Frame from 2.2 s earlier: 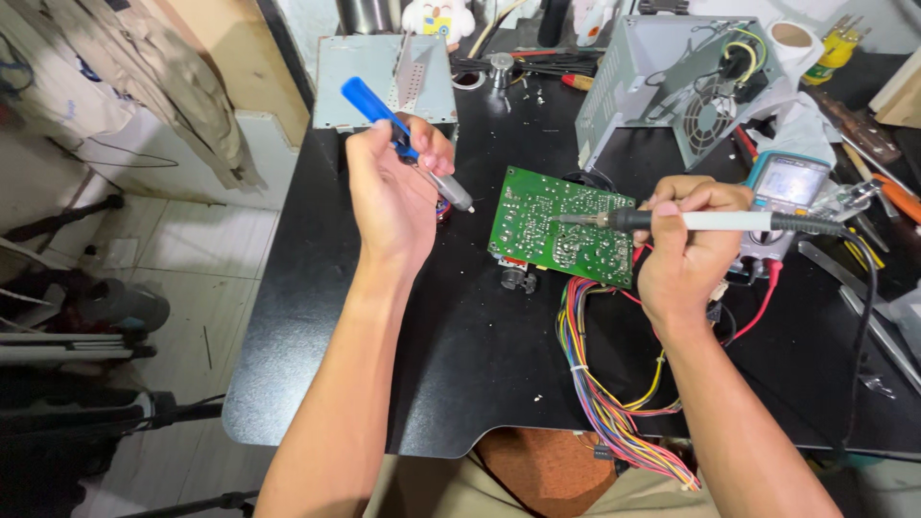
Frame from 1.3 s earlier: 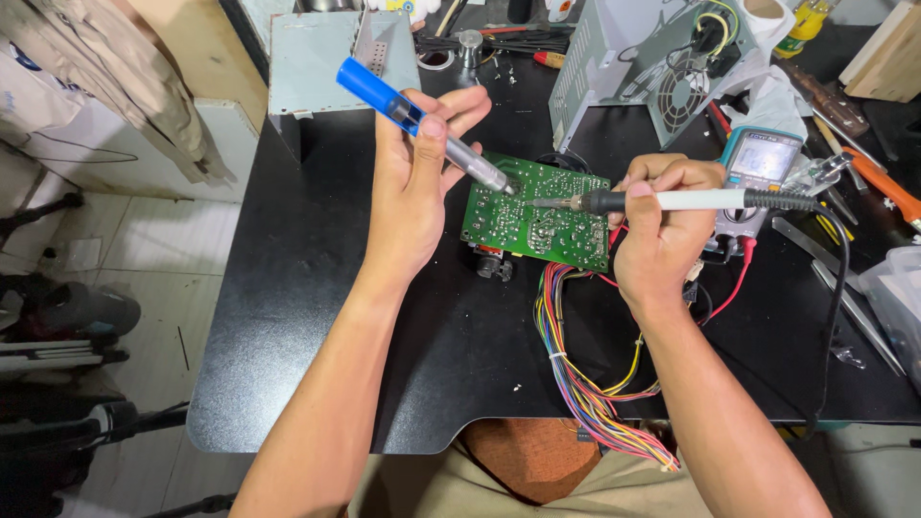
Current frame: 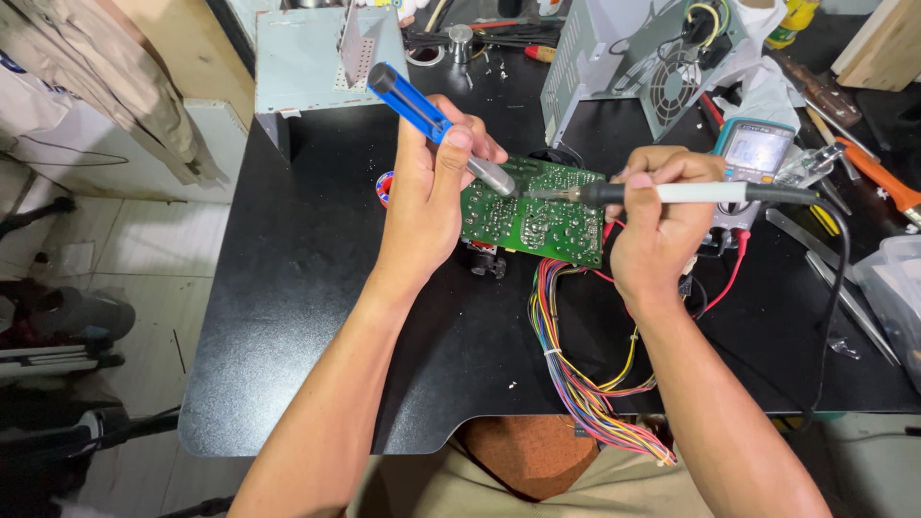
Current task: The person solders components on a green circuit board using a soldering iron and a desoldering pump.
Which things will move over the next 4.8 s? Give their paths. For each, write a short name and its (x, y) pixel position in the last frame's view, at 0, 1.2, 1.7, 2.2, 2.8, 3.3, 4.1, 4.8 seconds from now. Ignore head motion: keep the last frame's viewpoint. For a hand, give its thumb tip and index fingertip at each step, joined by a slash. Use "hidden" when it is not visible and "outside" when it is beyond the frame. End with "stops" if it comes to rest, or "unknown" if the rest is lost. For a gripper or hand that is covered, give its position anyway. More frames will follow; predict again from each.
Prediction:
blue and silver desoldering pump: (443, 132) (360, 109) (406, 111) (424, 117) (447, 128) (448, 128) (358, 133) (356, 122)
left hand: (464, 125)/(467, 131) (365, 95)/(370, 88) (412, 107)/(413, 85) (437, 116)/(435, 93) (467, 133)/(463, 112) (473, 131)/(474, 120) (299, 84)/(361, 139) (318, 100)/(355, 120)

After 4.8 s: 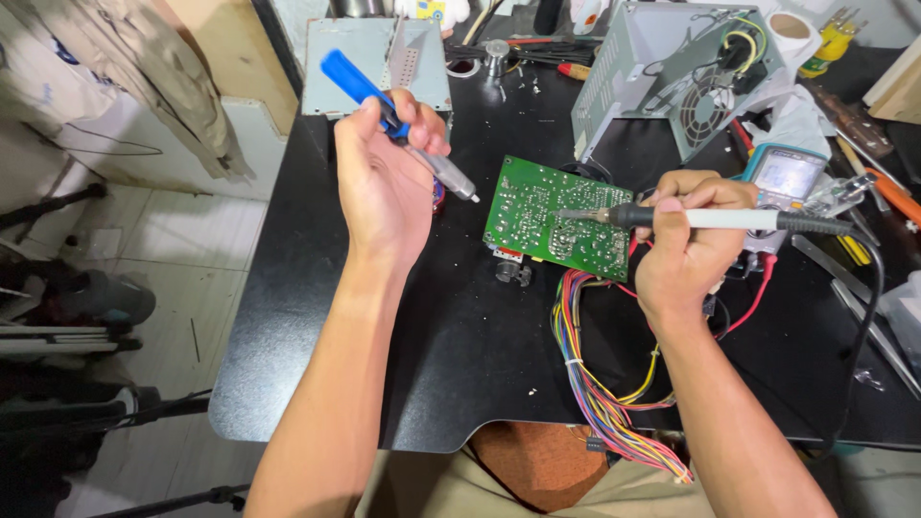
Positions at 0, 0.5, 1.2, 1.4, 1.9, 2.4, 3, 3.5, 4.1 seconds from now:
blue and silver desoldering pump: (400, 128) (440, 125) (451, 122) (477, 134) (489, 140) (495, 147) (387, 120) (393, 137) (388, 118)
left hand: (367, 106)/(399, 126) (454, 118)/(450, 96) (466, 121)/(462, 90) (500, 142)/(492, 112) (515, 154)/(505, 123) (521, 158)/(512, 138) (335, 91)/(403, 71) (297, 89)/(386, 146) (353, 98)/(394, 123)

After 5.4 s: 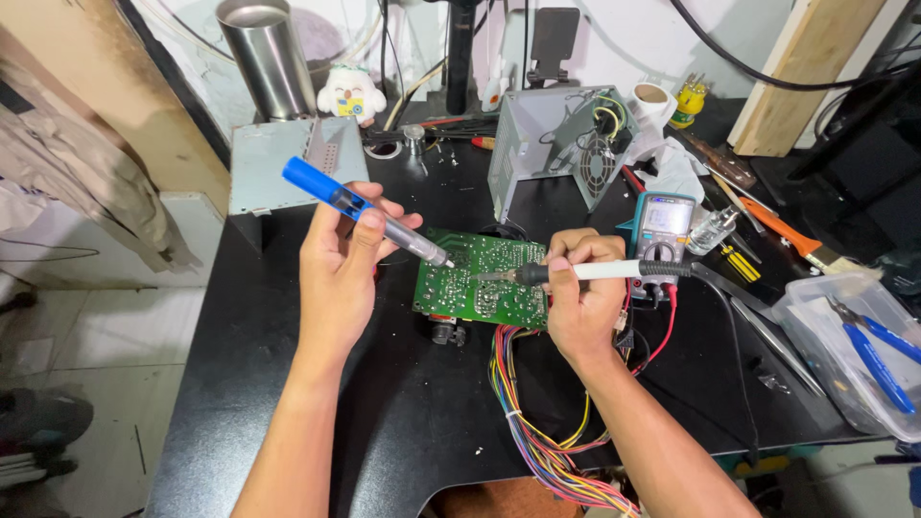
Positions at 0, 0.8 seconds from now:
blue and silver desoldering pump: (368, 214) (387, 221)
left hand: (373, 211)/(378, 187) (397, 221)/(401, 201)

